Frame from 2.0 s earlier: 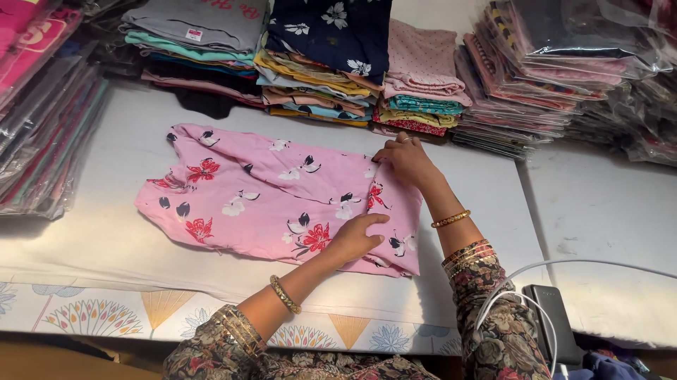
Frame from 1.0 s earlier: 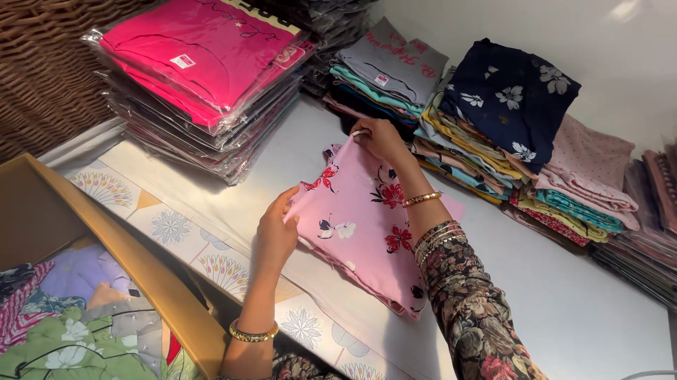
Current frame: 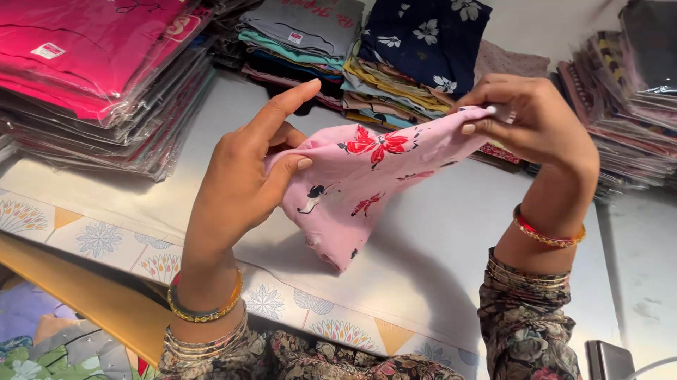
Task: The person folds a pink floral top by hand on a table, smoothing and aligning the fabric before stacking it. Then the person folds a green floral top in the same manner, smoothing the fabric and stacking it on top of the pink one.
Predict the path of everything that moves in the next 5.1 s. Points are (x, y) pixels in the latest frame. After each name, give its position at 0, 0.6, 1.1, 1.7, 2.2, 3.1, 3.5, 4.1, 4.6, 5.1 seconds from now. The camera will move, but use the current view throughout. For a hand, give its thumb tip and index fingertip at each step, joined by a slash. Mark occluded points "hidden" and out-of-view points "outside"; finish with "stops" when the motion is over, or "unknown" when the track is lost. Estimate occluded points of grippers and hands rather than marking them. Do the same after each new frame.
pink floral top: (365, 174) (486, 146) (430, 214) (408, 218) (409, 217) (429, 214) (421, 215) (427, 221) (417, 221) (420, 222)
left hand: (306, 160)/(310, 84) (430, 92)/(484, 42) (372, 269)/(393, 253) (377, 148)/(370, 125) (357, 170)/(360, 143) (359, 264)/(387, 241) (364, 258)/(382, 248) (381, 233)/(401, 224) (430, 248)/(450, 216) (431, 249)/(446, 217)
right hand: (469, 128)/(460, 107) (613, 141)/(611, 133) (479, 308)/(472, 290) (467, 167)/(478, 156) (482, 197)/(489, 183) (478, 279)/(463, 262) (470, 295)/(471, 279) (506, 275)/(494, 256) (470, 278)/(476, 257) (486, 285)/(481, 273)

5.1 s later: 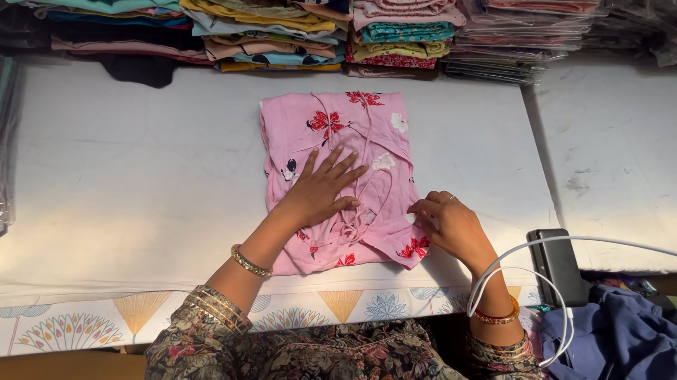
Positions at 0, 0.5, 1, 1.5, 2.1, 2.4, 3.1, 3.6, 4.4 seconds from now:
left hand: (360, 204)/(366, 165) (312, 161)/(310, 127) (306, 154)/(302, 134) (309, 163)/(305, 140) (337, 192)/(360, 155) (292, 155)/(304, 132) (327, 179)/(317, 141) (319, 133)/(310, 99) (269, 105)/(253, 81)
right hand: (422, 221)/(414, 212) (385, 210)/(374, 171) (356, 215)/(327, 198) (378, 188)/(366, 178) (385, 180)/(373, 174) (378, 170)/(364, 155) (355, 188)/(355, 145) (360, 131)/(366, 95) (376, 108)/(383, 78)

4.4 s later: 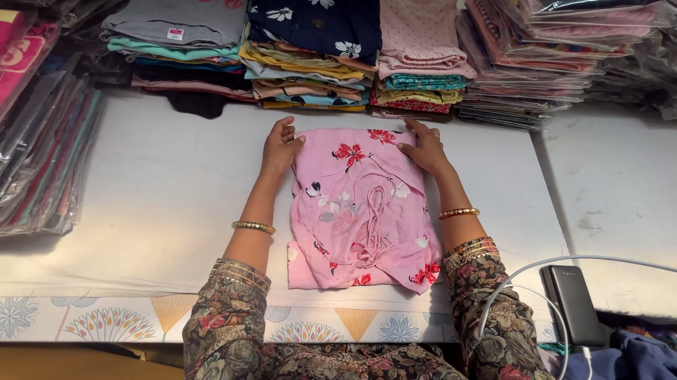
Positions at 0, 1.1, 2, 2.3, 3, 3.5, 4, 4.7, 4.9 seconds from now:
pink floral top: (362, 208) (366, 205) (366, 210) (365, 209) (365, 212) (364, 210) (367, 203) (364, 186) (366, 187)
left hand: (303, 139)/(291, 118) (321, 138)/(304, 104) (305, 191)/(293, 165) (307, 200)/(297, 168) (297, 249)/(300, 239) (314, 224)/(327, 218) (322, 222)/(325, 204) (317, 202)/(321, 179) (318, 220)/(327, 195)
right hand: (400, 148)/(407, 121) (417, 143)/(425, 127) (421, 191)/(428, 164) (415, 203)/(420, 169) (446, 248)/(426, 216) (428, 216)/(425, 213) (420, 229)/(412, 212) (418, 210)/(420, 198) (428, 225)/(422, 204)

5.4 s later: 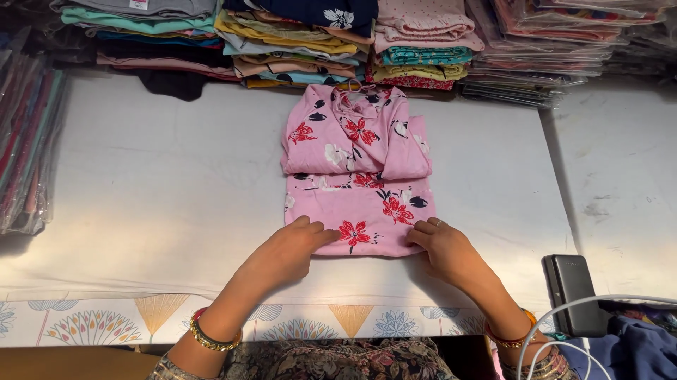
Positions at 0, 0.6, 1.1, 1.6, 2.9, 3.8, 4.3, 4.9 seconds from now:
pink floral top: (359, 175) (359, 203) (362, 181) (361, 211) (356, 212) (358, 203) stops
left hand: (300, 250)/(336, 231) (315, 110)/(305, 96) (322, 50)/(317, 43) (311, 217)/(315, 209) (296, 143)/(297, 121) (309, 201)/(291, 167) (312, 228)/(290, 178) (322, 244)/(317, 208)
right hand: (424, 252)/(410, 239) (401, 119)/(404, 105) (422, 63)/(426, 48) (432, 217)/(422, 207) (409, 139)/(408, 125) (404, 235)/(401, 187) (425, 277)/(397, 245) (430, 279)/(403, 255)

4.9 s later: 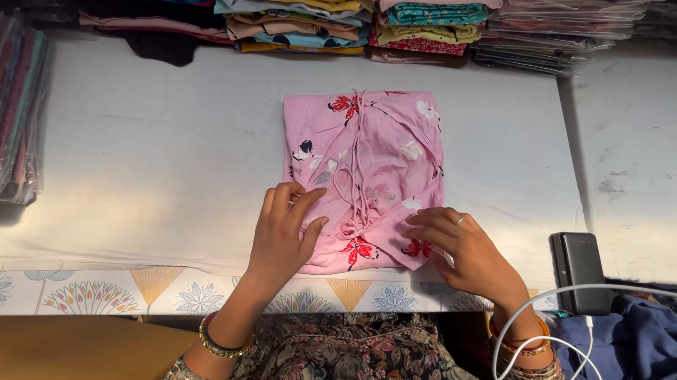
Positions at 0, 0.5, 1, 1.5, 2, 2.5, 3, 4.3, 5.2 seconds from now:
left hand: (324, 222)/(319, 185) (365, 230)/(369, 220) (373, 206)/(369, 200) (373, 259)/(379, 229) (377, 238)/(388, 224) (392, 247)/(414, 217) (295, 201)/(296, 173) (316, 160)/(318, 144) (283, 180)/(274, 148)
right hand: (434, 260)/(407, 234) (421, 234)/(419, 229) (385, 241)/(379, 218) (404, 287)/(385, 272) (442, 264)/(433, 251) (440, 269)/(433, 258) (430, 221)/(434, 185) (355, 126)/(356, 121) (440, 165)/(457, 140)

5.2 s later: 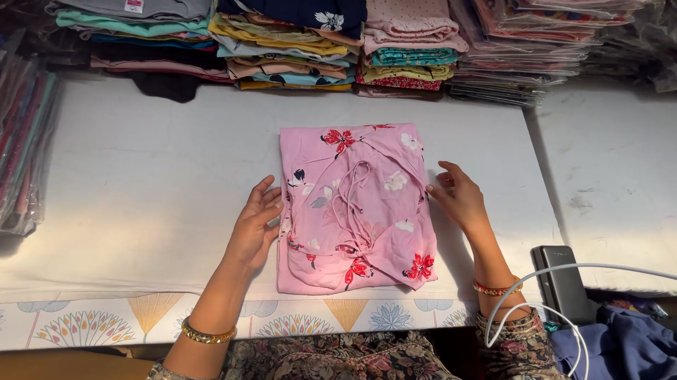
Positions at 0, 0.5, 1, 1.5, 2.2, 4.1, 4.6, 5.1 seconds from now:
pink floral top: (354, 208) (358, 208) (361, 208) (375, 219) outside (319, 8) stops
left hand: (280, 205)/(272, 176) (309, 226)/(292, 176) (318, 247)/(310, 188) (337, 237)/(324, 165) outside (342, 5)/outside (281, 46)/(271, 11) (157, 271)/(165, 149)
right hand: (428, 188)/(442, 164) (405, 221)/(415, 176) (407, 244)/(416, 180) (423, 251)/(417, 173) outside unknown

